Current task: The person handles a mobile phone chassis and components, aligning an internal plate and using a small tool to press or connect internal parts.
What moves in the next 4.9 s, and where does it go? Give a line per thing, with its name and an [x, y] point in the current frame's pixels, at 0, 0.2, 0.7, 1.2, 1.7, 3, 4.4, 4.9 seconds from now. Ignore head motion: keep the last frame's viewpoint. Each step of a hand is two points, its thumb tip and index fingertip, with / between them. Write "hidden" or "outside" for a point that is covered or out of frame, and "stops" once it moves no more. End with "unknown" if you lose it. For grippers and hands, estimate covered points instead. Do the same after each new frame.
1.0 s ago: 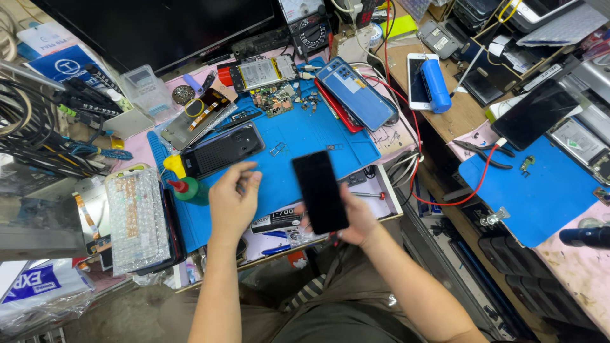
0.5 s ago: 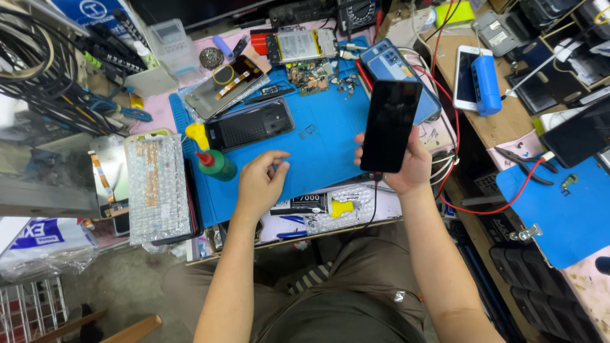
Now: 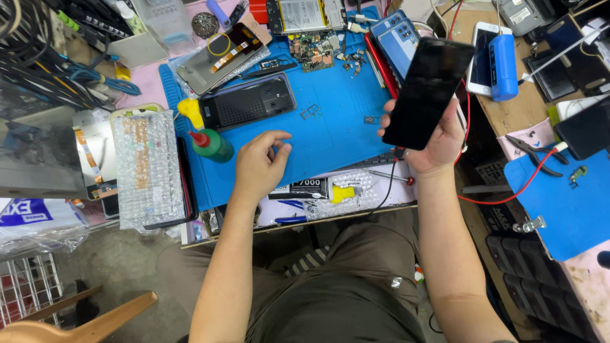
black smartphone with exposed battery: [428, 93] [403, 100] [386, 106] [410, 107] [403, 109] [400, 108] [324, 165] [315, 163]
small screwdriver with red cap: [393, 176] [393, 176] [393, 176] [393, 176] [393, 176] [393, 176] [393, 177] [435, 185]
left hand: [290, 152]/[290, 141] [299, 170]/[301, 162] [302, 178]/[308, 177] [286, 154]/[287, 153] [290, 157]/[291, 153] [290, 156]/[290, 150] [288, 145]/[290, 138] [350, 129]/[348, 127]
right hand: [459, 102]/[407, 93] [433, 103]/[386, 95] [420, 103]/[374, 99] [437, 109]/[393, 102] [430, 106]/[387, 99] [428, 105]/[386, 98] [394, 181]/[396, 173] [429, 187]/[430, 175]

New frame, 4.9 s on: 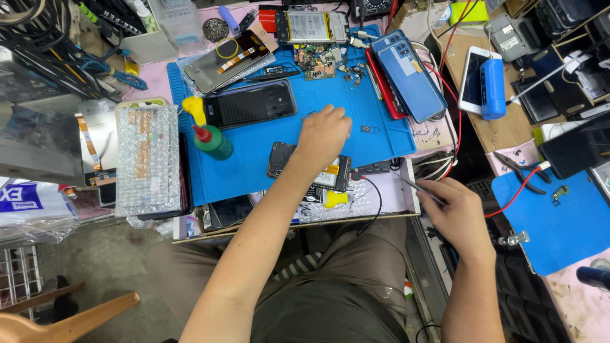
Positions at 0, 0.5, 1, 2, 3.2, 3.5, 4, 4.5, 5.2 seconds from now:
small screwdriver with red cap: [424, 191] [374, 197] [325, 216] [292, 200] [264, 134] [261, 138] [258, 144] [262, 137] hidden
left hand: [345, 135]/[343, 133] [292, 177]/[289, 167] [276, 216]/[275, 207] [268, 200]/[265, 193] [257, 153]/[263, 132] [259, 153]/[264, 131] [269, 154]/[263, 131] [272, 156]/[264, 131] [270, 160]/[266, 136]
right hand: [418, 193]/[420, 181] [366, 202]/[369, 192] [325, 220]/[324, 210] [302, 201]/[298, 194] [273, 136]/[256, 112] [265, 136]/[264, 121] [259, 133]/[253, 116] [263, 127]/[261, 115] [278, 140]/[270, 130]

